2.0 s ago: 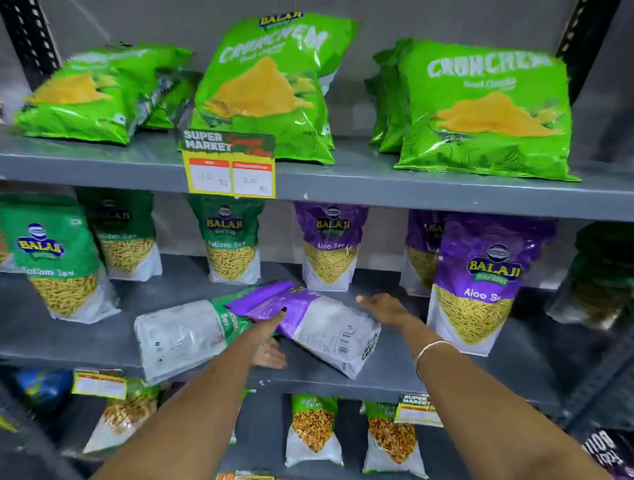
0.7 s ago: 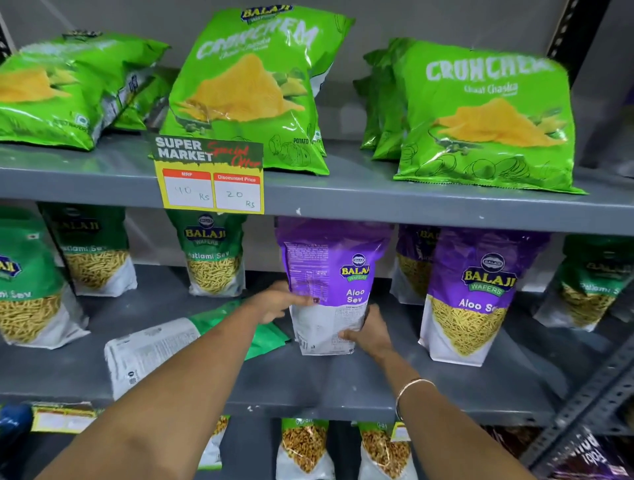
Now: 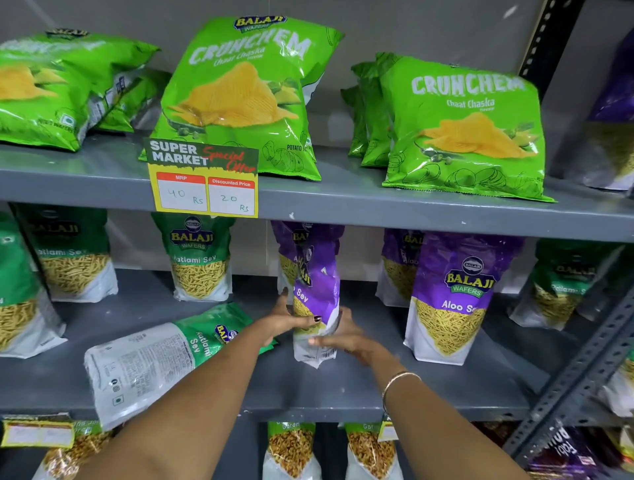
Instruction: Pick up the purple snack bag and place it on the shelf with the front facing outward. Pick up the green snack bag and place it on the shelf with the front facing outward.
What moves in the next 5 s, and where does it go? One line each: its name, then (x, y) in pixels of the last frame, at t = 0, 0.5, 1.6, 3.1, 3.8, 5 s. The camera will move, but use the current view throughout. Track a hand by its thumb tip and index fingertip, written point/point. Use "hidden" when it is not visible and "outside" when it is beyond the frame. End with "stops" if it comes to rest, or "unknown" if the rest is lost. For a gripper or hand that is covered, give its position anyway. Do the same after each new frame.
green Ratlami Sev snack bag: (166, 358) (166, 358) (156, 362) (146, 285) (144, 298) (158, 287)
left hand: (320, 325)/(294, 295) (299, 319)/(284, 299) (145, 331)/(135, 342) (128, 344)/(134, 316) (137, 327)/(141, 306) (150, 317)/(135, 306)
right hand: (306, 343)/(328, 317) (339, 328)/(347, 310) (239, 353)/(251, 378) (165, 297)/(200, 303) (151, 338)/(193, 304) (167, 326)/(200, 293)

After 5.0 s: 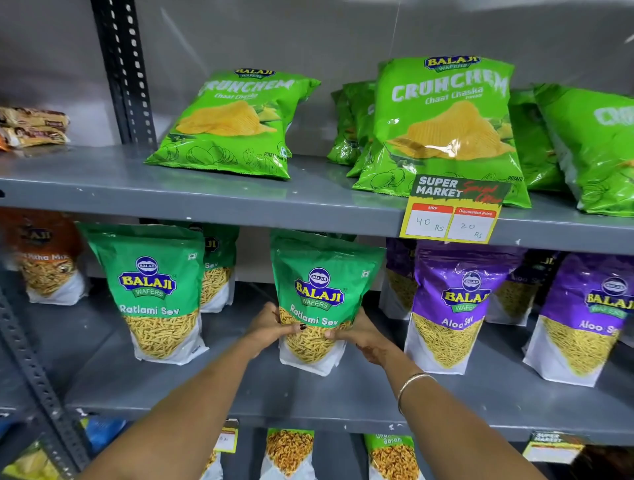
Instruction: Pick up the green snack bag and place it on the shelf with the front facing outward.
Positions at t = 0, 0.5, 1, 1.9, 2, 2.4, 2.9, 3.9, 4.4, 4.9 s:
green Ratlami Sev snack bag: (319, 302) (317, 301) (308, 301) (308, 301) (308, 301) (308, 301) (308, 301) (317, 298) (321, 326) (318, 328)
green Ratlami Sev snack bag: (153, 293) (153, 293) (155, 293) (150, 318) (150, 320) (153, 321) (160, 318) (125, 322) stops
left hand: (301, 330)/(283, 319) (296, 338)/(275, 330) (143, 346)/(130, 325) (120, 381)/(115, 359) (120, 385)/(115, 359) (121, 385)/(115, 357) (114, 402)/(108, 382) (300, 359)/(285, 339) (302, 391)/(285, 369) (299, 395)/(283, 370)
right hand: (322, 340)/(334, 308) (327, 354)/(329, 339) (177, 350)/(214, 327) (135, 376)/(173, 346) (133, 377)/(172, 347) (133, 378)/(171, 347) (144, 373)/(203, 345) (320, 359)/(330, 337) (330, 391)/(340, 365) (326, 396)/(337, 369)

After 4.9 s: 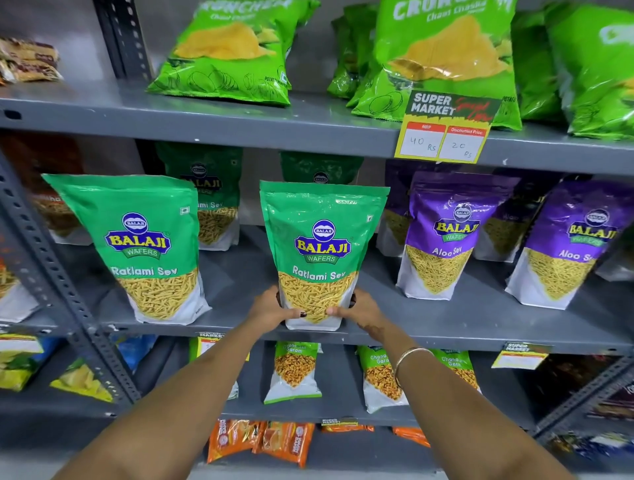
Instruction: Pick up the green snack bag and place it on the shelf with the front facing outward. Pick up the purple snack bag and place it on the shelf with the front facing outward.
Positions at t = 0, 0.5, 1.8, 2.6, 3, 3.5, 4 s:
purple Aloo Sev snack bag: (447, 237) (447, 237) (465, 264) stops
purple Aloo Sev snack bag: (569, 245) (569, 245) (569, 245) (569, 245) (553, 246) (539, 249) (555, 269)
left hand: (302, 311)/(287, 293) (283, 336)/(268, 327) (436, 317)/(418, 299) (443, 341)/(416, 339) (532, 315)/(519, 311) (543, 302)/(540, 286) (565, 323)/(552, 312)
right hand: (326, 312)/(336, 293) (350, 312)/(374, 289) (461, 320)/(464, 302) (478, 319)/(484, 299) (565, 301)/(582, 294) (562, 305)/(559, 286) (590, 328)/(579, 307)

